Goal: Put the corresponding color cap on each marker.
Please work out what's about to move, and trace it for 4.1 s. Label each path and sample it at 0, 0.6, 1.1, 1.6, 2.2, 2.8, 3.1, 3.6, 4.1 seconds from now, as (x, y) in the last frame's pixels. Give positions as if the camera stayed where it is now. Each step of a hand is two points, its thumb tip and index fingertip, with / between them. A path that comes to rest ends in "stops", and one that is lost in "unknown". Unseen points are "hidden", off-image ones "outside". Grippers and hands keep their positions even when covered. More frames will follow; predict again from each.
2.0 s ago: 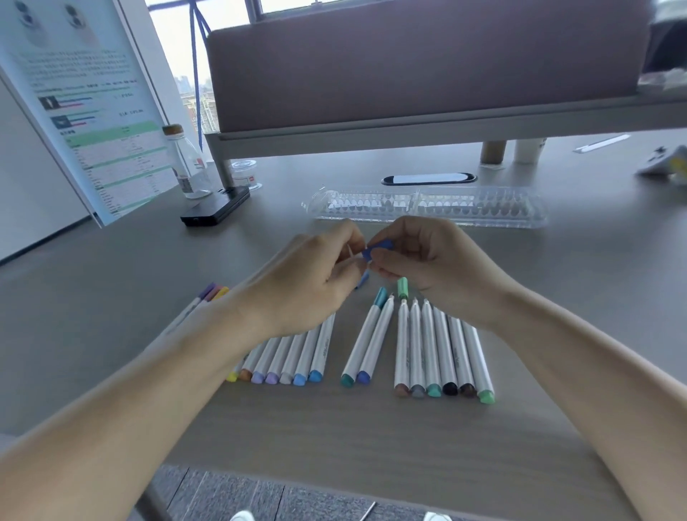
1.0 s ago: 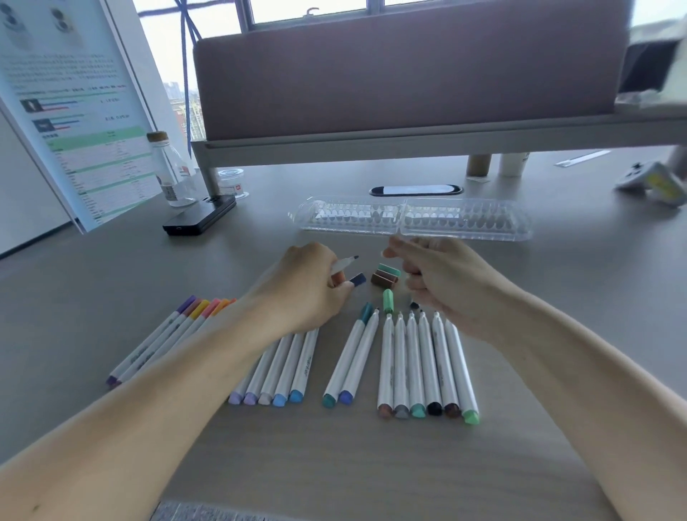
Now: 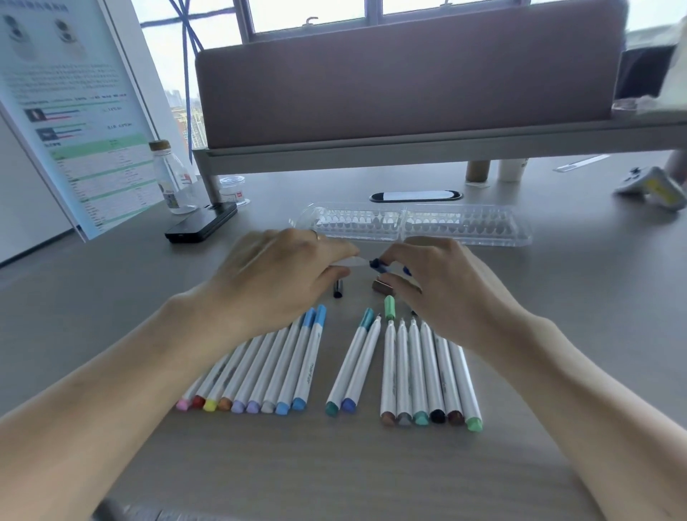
white marker with navy end: (343, 262) (358, 266) (332, 305) (329, 371) (319, 379) stops
navy marker cap: (378, 264) (380, 266) (347, 297) (344, 309) hidden hidden hidden (330, 313) (330, 313)
royal blue marker cap: (408, 271) (404, 273) (409, 253) (419, 259) (401, 260) (383, 261) (383, 265) (389, 247) (380, 250)
white marker with royal blue end: (364, 363) (364, 363) (364, 363) (364, 363) (364, 363) (359, 361) (352, 362) (351, 267) (336, 254)
white marker with dark teal cap: (350, 362) (350, 362) (350, 362) (350, 362) (350, 362) (342, 371) (332, 381) stops
left hand: (354, 262)/(365, 241) (362, 268)/(358, 269) (336, 297)/(312, 319) (339, 319)/(312, 324) (352, 316)/(318, 329) (377, 328)/(333, 335) (370, 330)/(339, 339) (343, 277)/(342, 279) (347, 253)/(351, 249)
right hand: (385, 270)/(376, 263) (379, 271)/(375, 267) (400, 249)/(377, 238) (400, 249)/(388, 269) (390, 257)/(389, 260) (393, 257)/(391, 258) (396, 254)/(387, 260) (403, 243)/(395, 246) (392, 251)/(387, 253)

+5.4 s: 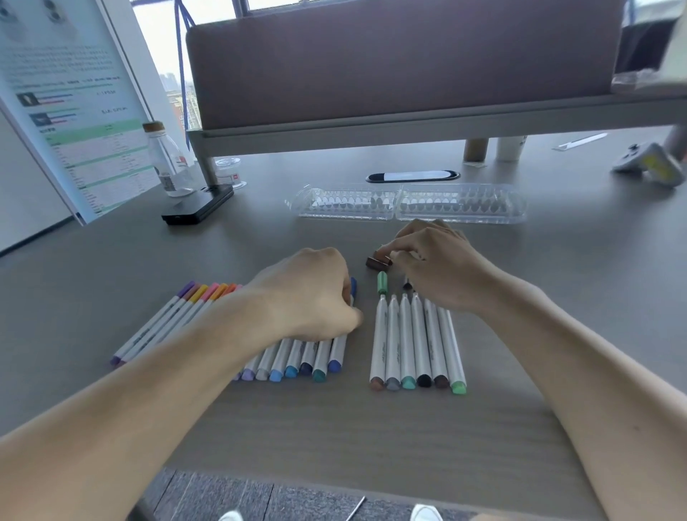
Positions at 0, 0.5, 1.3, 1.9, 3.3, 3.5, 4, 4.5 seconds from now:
white marker with light brown end: (379, 343) (373, 342) (351, 231) (331, 238) (339, 271) (344, 311) (355, 339) (350, 340)
light brown marker cap: (380, 260) (386, 260) (398, 261) (399, 247) (371, 249) hidden hidden hidden
left hand: (352, 312)/(326, 320) (386, 315)/(352, 319) (360, 221)/(354, 233) (338, 237)/(344, 240) (361, 258)/(343, 265) (363, 279)/(334, 288) (366, 305)/(338, 315) (394, 311)/(359, 320)
right hand: (398, 245)/(374, 251) (407, 253)/(383, 259) (414, 254)/(393, 262) (400, 250)/(402, 251) (383, 232)/(378, 223) (389, 220)/(381, 226) (419, 204)/(406, 219) (399, 271)/(403, 269)

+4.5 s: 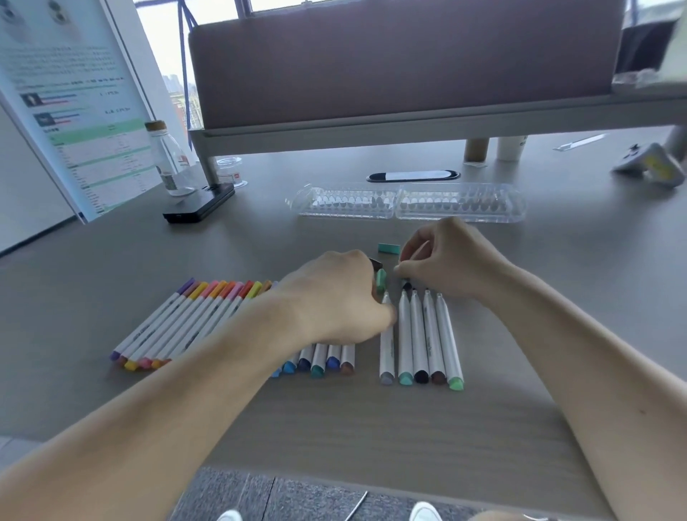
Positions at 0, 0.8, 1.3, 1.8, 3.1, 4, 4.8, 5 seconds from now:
white marker with gray end: (386, 342) (348, 232) (329, 230) (332, 234) (351, 276) (364, 339) stops
gray marker cap: (407, 283) (411, 250) (395, 227) (386, 230) (387, 227) hidden hidden hidden
white marker with turquoise end: (405, 337) (405, 337) (405, 337) (405, 337) (405, 337) (405, 337) (390, 348) (383, 313)
turquoise marker cap: (389, 248) (389, 248) (389, 248) (389, 248) (389, 248) (388, 250) (405, 249) (412, 255)
left hand: (393, 307)/(358, 316) (348, 218)/(352, 238) (340, 232)/(344, 227) (346, 237)/(350, 232) (379, 243)/(368, 263) (386, 291)/(361, 302) (401, 303)/(375, 304) (403, 278)/(362, 294)
right hand: (398, 268)/(402, 266) (412, 235)/(403, 253) (400, 214)/(399, 227) (391, 220)/(390, 231) (393, 206)/(381, 225) (401, 204)/(383, 249) (435, 241)/(399, 240) (428, 247)/(397, 249)

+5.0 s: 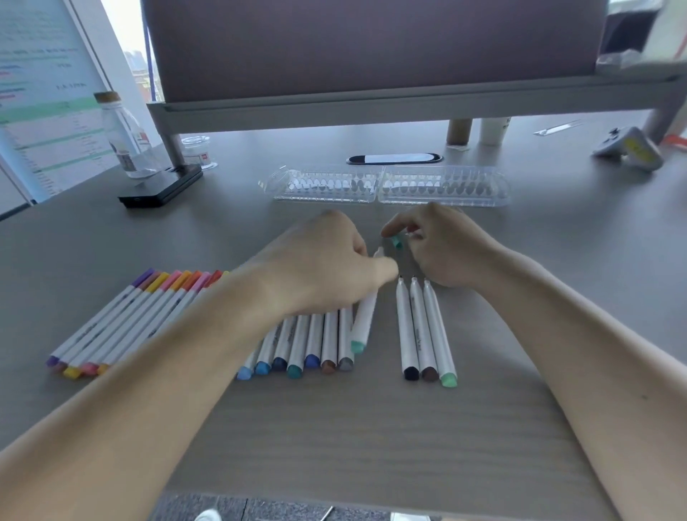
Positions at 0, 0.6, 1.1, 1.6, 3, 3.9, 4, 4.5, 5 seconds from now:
white marker with turquoise end: (367, 304) (320, 207) (326, 215) (336, 231) hidden (359, 334) (359, 334) (357, 330) (356, 326)
turquoise marker cap: (396, 241) (392, 225) (396, 227) (386, 232) (355, 259) hidden hidden hidden hidden
left hand: (389, 265)/(344, 283) (331, 209)/(334, 204) (337, 216)/(340, 210) (354, 231)/(357, 227) (346, 257)/(320, 272) (358, 285)/(339, 285) (358, 285)/(339, 286) (370, 279)/(347, 277) (407, 298)/(373, 302)
right hand: (413, 232)/(380, 233) (392, 227)/(390, 224) (399, 232)/(394, 227) (389, 239)/(384, 231) (399, 211)/(390, 205) (400, 217)/(392, 216) stops

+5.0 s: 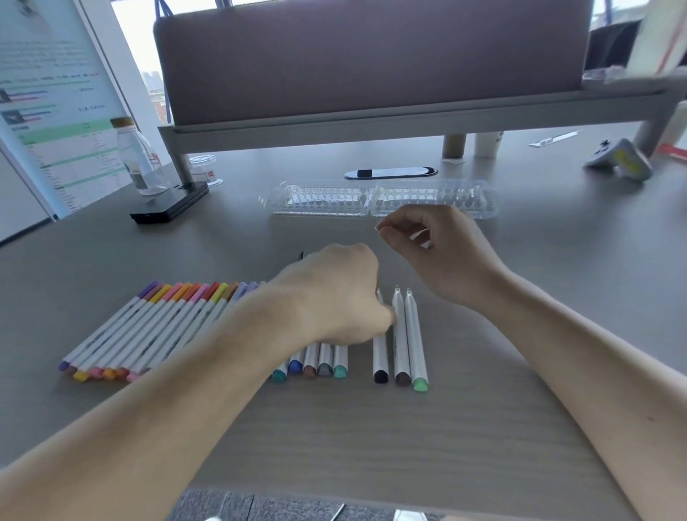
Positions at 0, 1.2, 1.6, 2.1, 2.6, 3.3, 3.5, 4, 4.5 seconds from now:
white marker with black end: (380, 342) (262, 198) (255, 196) (282, 233) (291, 242) (292, 245) (294, 247) (339, 295) (358, 342)
black marker cap: hidden (292, 261) (297, 253) (355, 239) (351, 248) (342, 248) (346, 242) (364, 253) hidden
left hand: (387, 308)/(355, 312) (265, 199)/(269, 205) (254, 199)/(259, 203) (285, 233)/(295, 223) (297, 244)/(308, 237) (305, 248)/(317, 236) (306, 247)/(318, 236) (354, 266)/(328, 291) (355, 306)/(328, 307)
right hand: (386, 230)/(378, 232) (300, 247)/(321, 258) (301, 254)/(325, 260) (360, 249)/(356, 243) (351, 254)/(344, 249) (340, 255)/(332, 245) (347, 248)/(339, 239) (388, 204)/(378, 226) (390, 207)/(380, 231)

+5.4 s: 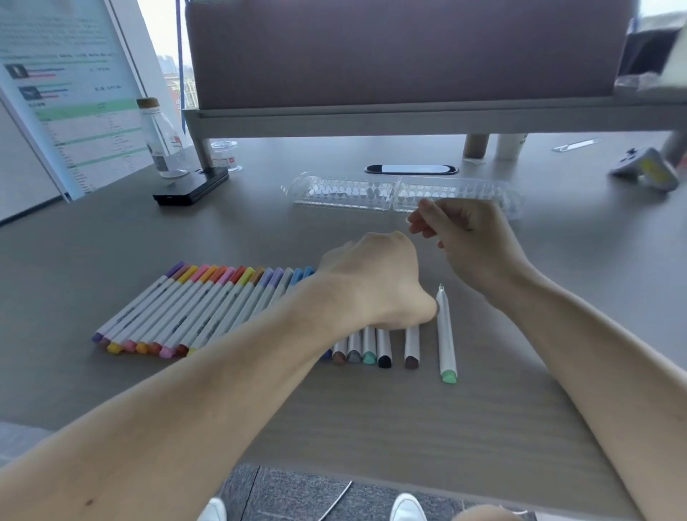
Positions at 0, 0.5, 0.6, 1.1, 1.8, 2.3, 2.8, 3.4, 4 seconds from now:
white marker with dark brown end: (412, 337) (326, 224) (328, 218) (310, 221) (339, 227) (341, 235) (342, 237) (355, 253) (395, 336)
dark brown marker cap: (365, 250) (365, 250) (365, 250) (360, 251) (393, 242) (384, 239) (382, 241) (394, 219) hidden
left hand: (425, 295)/(396, 290) (331, 213)/(327, 234) (330, 213)/(329, 226) (303, 218)/(310, 218) (339, 222)/(346, 225) (349, 230)/(353, 233) (356, 233)/(358, 235) (380, 235)/(365, 245) (397, 292)/(375, 292)
right hand: (424, 199)/(411, 224) (411, 242)/(398, 238) (403, 243)/(392, 241) (356, 257)/(364, 256) (394, 248)/(391, 243) (381, 247)/(382, 238) (379, 250)/(380, 242) (393, 220)/(387, 215) (436, 195)/(422, 210)

